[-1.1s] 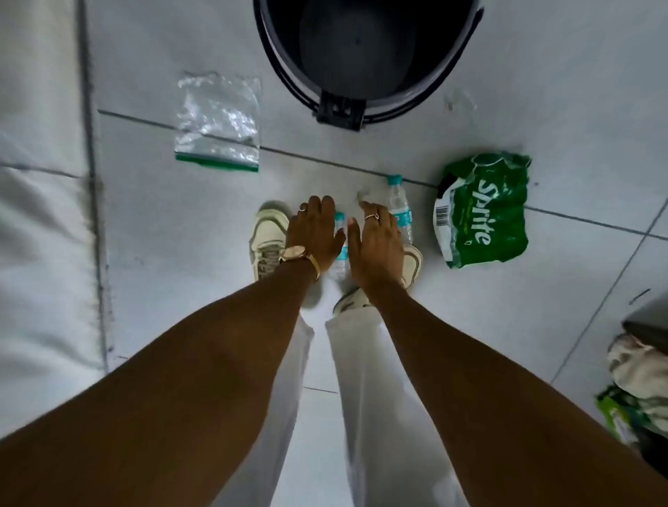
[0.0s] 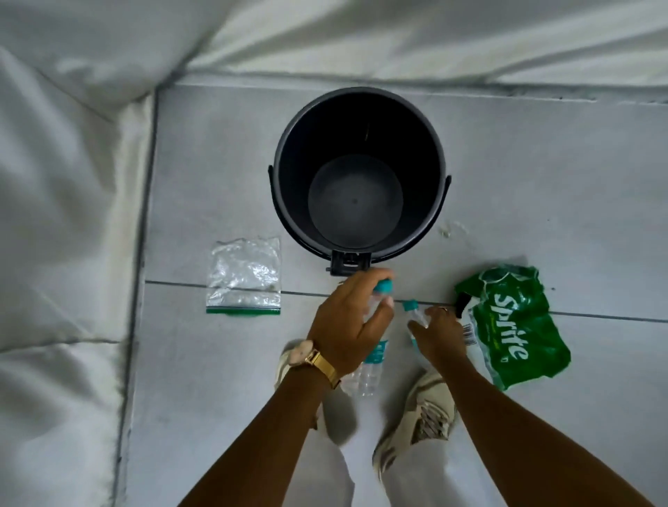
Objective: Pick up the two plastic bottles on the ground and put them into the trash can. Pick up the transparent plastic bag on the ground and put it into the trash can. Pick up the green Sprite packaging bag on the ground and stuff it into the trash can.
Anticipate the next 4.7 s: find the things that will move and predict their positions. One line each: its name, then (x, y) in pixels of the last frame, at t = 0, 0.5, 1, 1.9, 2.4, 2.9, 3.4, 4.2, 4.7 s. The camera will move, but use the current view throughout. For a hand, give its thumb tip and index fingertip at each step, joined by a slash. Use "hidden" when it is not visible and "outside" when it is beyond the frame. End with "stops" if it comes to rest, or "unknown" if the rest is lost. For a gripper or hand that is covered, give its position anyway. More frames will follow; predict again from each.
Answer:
clear plastic bottle with teal cap: (375, 340) (366, 214) (371, 213) (371, 213) (371, 213) hidden hidden hidden hidden
clear plastic bottle with teal cap: (421, 335) (410, 333) (435, 260) (343, 196) (343, 196) hidden hidden hidden hidden
transparent zip bag with green seal: (244, 276) (244, 276) (244, 276) (244, 276) (247, 276) (219, 194) (344, 184) (356, 185) (356, 185)
green Sprite packaging bag: (512, 326) (512, 326) (512, 326) (512, 326) (512, 326) (512, 326) (512, 326) (492, 333) (499, 317)
left hand: (389, 291)/(390, 263) (345, 170)/(334, 159) (331, 174)/(332, 156) (259, 288)/(206, 274) (270, 302)/(251, 282) (222, 204)/(225, 214) (389, 194)/(362, 188) (394, 220)/(379, 219) (395, 215)/(373, 222)
right hand: (411, 323)/(428, 312) (404, 348)/(424, 314) (402, 258)/(453, 224) (238, 224)/(241, 199) (248, 223)/(245, 206) (319, 189)/(325, 165) (451, 236)/(479, 208) (481, 337)/(487, 336) (449, 305)/(470, 307)

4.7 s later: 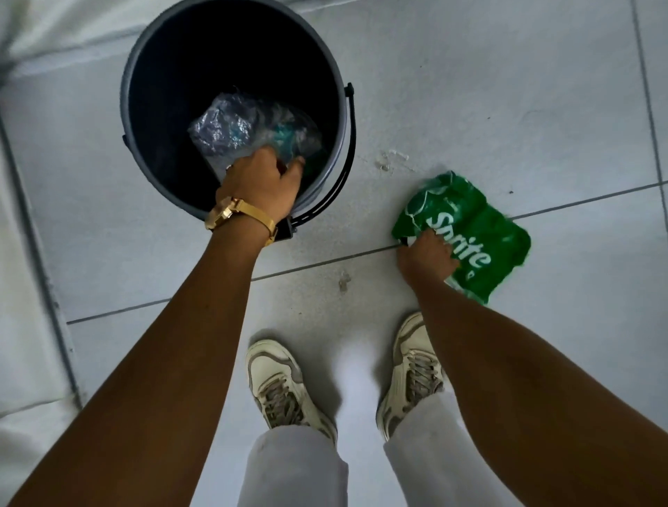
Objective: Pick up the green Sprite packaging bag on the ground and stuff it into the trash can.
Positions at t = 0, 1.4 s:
green Sprite packaging bag: (461, 238) (236, 174)
left hand: (302, 152)/(285, 171) (235, 98)/(226, 87)
right hand: (406, 242)/(429, 237) (286, 149)/(262, 152)

